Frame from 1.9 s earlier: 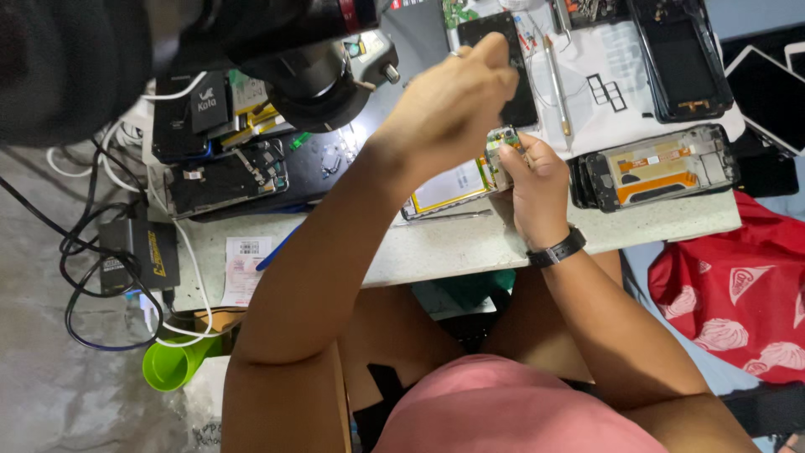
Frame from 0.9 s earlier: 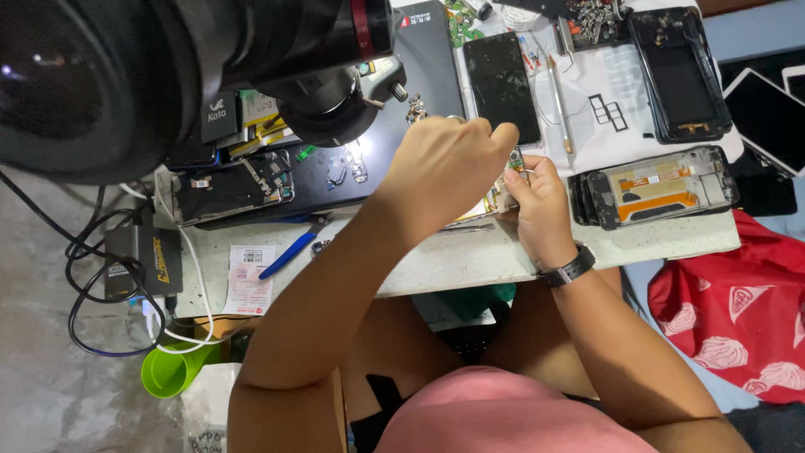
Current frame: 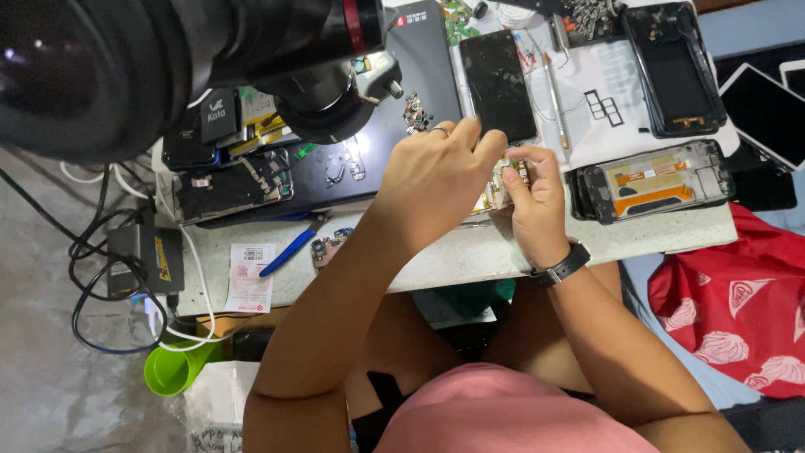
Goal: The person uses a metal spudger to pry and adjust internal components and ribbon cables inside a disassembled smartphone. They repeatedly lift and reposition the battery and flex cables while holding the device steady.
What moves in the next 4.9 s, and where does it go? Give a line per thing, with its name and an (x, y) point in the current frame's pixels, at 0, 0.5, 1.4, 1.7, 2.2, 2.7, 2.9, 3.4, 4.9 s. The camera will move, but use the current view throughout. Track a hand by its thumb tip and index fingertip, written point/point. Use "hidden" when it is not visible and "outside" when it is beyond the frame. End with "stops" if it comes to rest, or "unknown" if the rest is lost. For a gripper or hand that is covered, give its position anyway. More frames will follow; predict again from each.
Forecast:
opened smartphone with yellow-edged battery: (488, 194) (489, 194) (468, 192) (465, 192) (465, 192) (463, 187) (460, 179) (460, 173) (564, 190)
silver precision screwdriver with red cap: hidden hidden hidden (460, 166) (462, 173) (432, 188) hidden hidden hidden
left hand: (478, 166)/(481, 159) (478, 169)/(480, 165) (457, 161)/(456, 154) (450, 160)/(447, 155) (456, 154)/(453, 152) (443, 176)/(440, 172) (454, 209)/(451, 201) (454, 220)/(453, 212) (438, 245)/(441, 227)
right hand: (507, 171)/(511, 154) (508, 173)/(499, 163) (501, 176)/(501, 158) (503, 172)/(502, 163) (505, 169)/(502, 166) (518, 183)/(500, 154) (518, 189)/(500, 148) (514, 197)/(507, 136) (616, 157)/(591, 138)

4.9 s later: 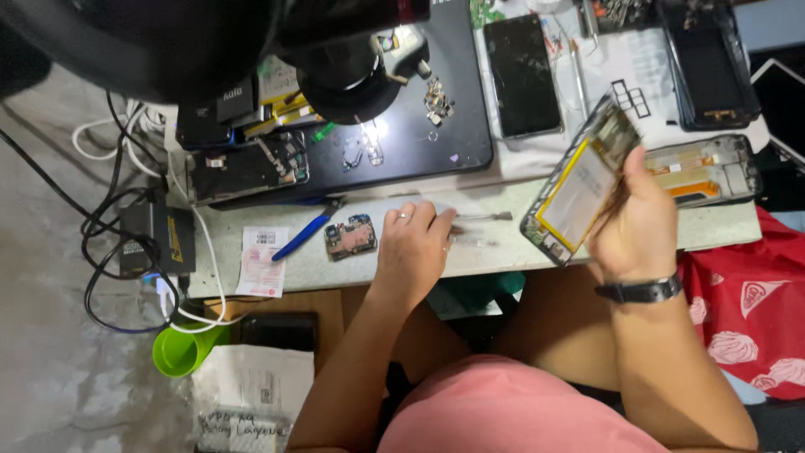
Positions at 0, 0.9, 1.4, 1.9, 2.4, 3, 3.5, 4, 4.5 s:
opened smartphone with yellow-edged battery: (582, 180) (503, 206) (493, 208) (489, 219) (485, 215) (488, 220) (488, 222) (489, 221) (495, 225)
silver precision screwdriver with red cap: hidden (410, 147) (416, 165) (425, 183) (433, 169) (466, 152) (476, 156) (481, 154) (488, 153)
flat metal spudger: (475, 218) (390, 121) (400, 125) stops
left hand: (450, 233)/(454, 214) (386, 140)/(374, 149) (429, 181)/(386, 191) (424, 189)/(418, 170) (448, 167)/(437, 147) (472, 156)/(469, 131) (476, 161)/(485, 135) (479, 157)/(486, 132) (486, 170)/(513, 137)
right hand: (639, 147)/(613, 127) (509, 204)/(515, 162) (499, 207)/(501, 159) (492, 215)/(490, 159) (490, 214)/(490, 156) (488, 214)/(488, 157) (488, 212)/(486, 156) (486, 210)/(482, 157) (488, 210)/(485, 162)

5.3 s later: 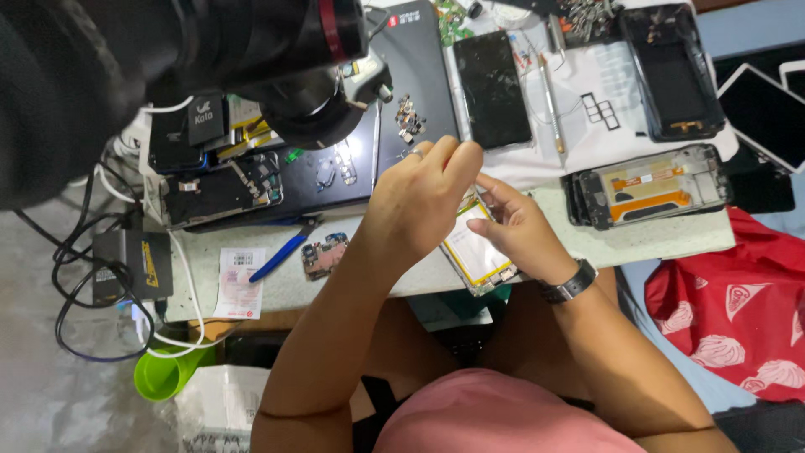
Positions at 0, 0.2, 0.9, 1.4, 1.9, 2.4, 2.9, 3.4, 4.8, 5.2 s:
opened smartphone with yellow-edged battery: (474, 240) (473, 238) (472, 239) (470, 239) (472, 238) (470, 238) (471, 238) (464, 230) (466, 221) (469, 220)
silver precision screwdriver with red cap: hidden hidden (473, 188) (473, 189) (475, 189) (472, 189) (471, 190) (412, 164) (429, 206) (405, 212)
left hand: (459, 182)/(461, 172) (456, 183)/(460, 172) (469, 172)/(472, 153) (459, 174)/(473, 151) (464, 173)/(470, 159) (462, 172)/(462, 161) (461, 178)/(466, 159) (429, 156)/(408, 156) (430, 199)/(415, 199) (394, 213)/(383, 214)
right hand: (468, 224)/(466, 172) (470, 224)/(469, 171) (469, 223)/(466, 173) (467, 223)/(467, 169) (468, 224)/(468, 173) (468, 226)/(466, 173) (468, 225)/(466, 173) (468, 226)/(463, 173) (474, 210)/(472, 202) (481, 208)/(487, 185)

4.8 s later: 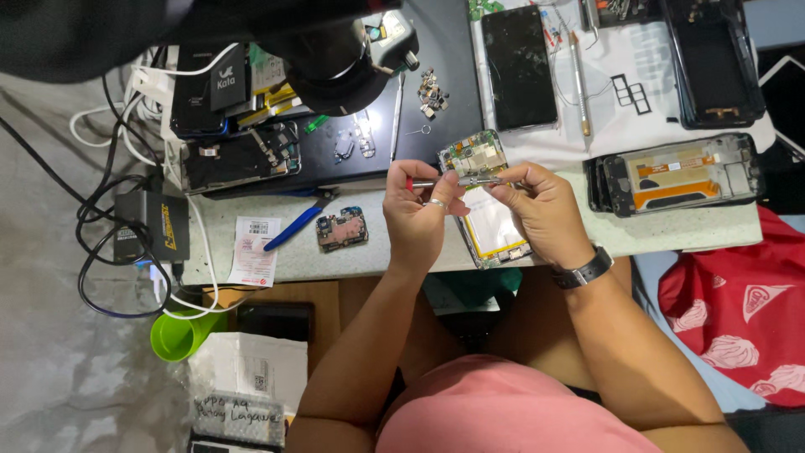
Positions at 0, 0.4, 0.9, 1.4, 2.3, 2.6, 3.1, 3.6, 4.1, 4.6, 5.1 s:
silver precision screwdriver with red cap: (450, 182) (425, 188) (415, 186) (417, 180) (422, 182) (432, 159) (437, 153) (457, 146) (479, 138) hidden hidden
left hand: (451, 175)/(435, 175) (414, 188)/(403, 189) (413, 195)/(394, 193) (419, 188)/(401, 186) (428, 190)/(407, 178) (441, 170)/(423, 147) (447, 162)/(431, 137) (465, 174)/(493, 137) (481, 153)/(474, 135) (487, 157)/(490, 133) (479, 150)/(480, 131)
right hand: (496, 190)/(494, 181) (503, 188)/(511, 164) (514, 185)/(528, 142) (513, 181)/(523, 141) (510, 182)/(522, 143) (509, 182)/(523, 141) (507, 182)/(519, 143) (508, 183)/(517, 143) (507, 185)/(516, 146) stops

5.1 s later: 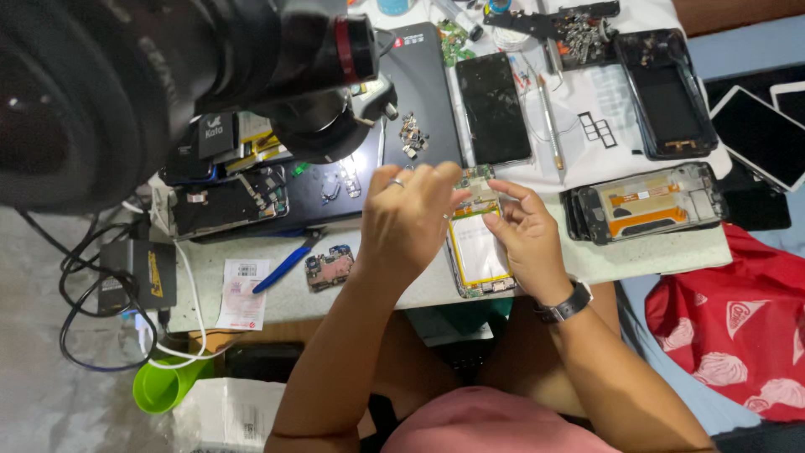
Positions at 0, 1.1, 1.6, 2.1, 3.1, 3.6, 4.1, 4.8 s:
silver precision screwdriver with red cap: hidden hidden hidden (445, 189) (415, 203) (429, 210) (404, 227) (414, 226)
left hand: (457, 193)/(457, 176) (452, 201)/(459, 178) (447, 207)/(461, 180) (445, 197)/(442, 179) (430, 193)/(403, 185) (442, 200)/(415, 193) (410, 221)/(384, 219) (423, 230)/(397, 231)
right hand: (485, 222)/(490, 185) (485, 220)/(492, 184) (486, 220)/(492, 184) (485, 219)/(492, 183) (482, 217)/(482, 211) (483, 215)/(483, 211) (488, 216)/(491, 196) (492, 216)/(493, 189)

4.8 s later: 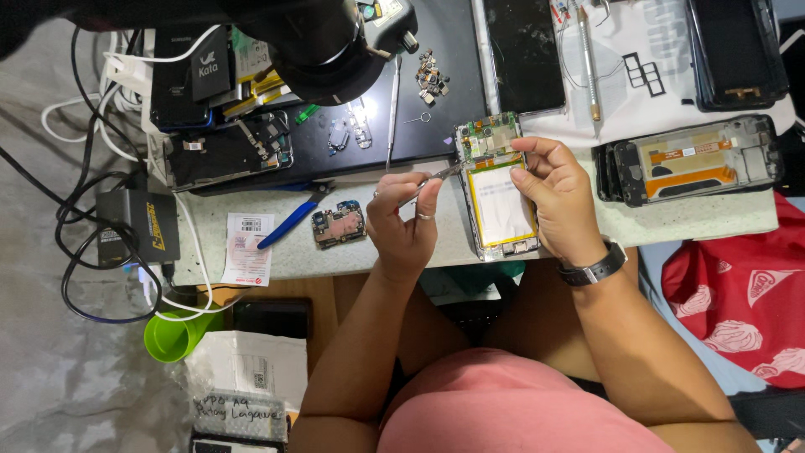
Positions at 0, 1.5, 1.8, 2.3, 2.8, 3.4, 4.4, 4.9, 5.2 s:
opened smartphone with yellow-edged battery: (497, 187) (494, 185) (493, 185) (491, 184) (491, 186) (484, 182) (486, 181) (529, 177) (509, 188)
silver precision screwdriver with red cap: (428, 182) (440, 184) (432, 181) (428, 182) (433, 183) (494, 182) (493, 184) (421, 201) (449, 191)
left hand: (438, 187)/(409, 187) (471, 171)/(440, 177) (465, 168)/(435, 175) (456, 166)/(428, 176) (461, 167)/(432, 177) (502, 187)/(480, 203) (503, 203)/(486, 217) (418, 214)/(402, 220) (434, 210)/(437, 211)
right hand: (513, 174)/(516, 144) (508, 173)/(524, 131) (508, 173)/(523, 131) (506, 174)/(520, 132) (506, 174)/(521, 132) (506, 174)/(517, 134) (504, 175)/(518, 134) (550, 168)/(568, 135) (531, 175)/(551, 138)

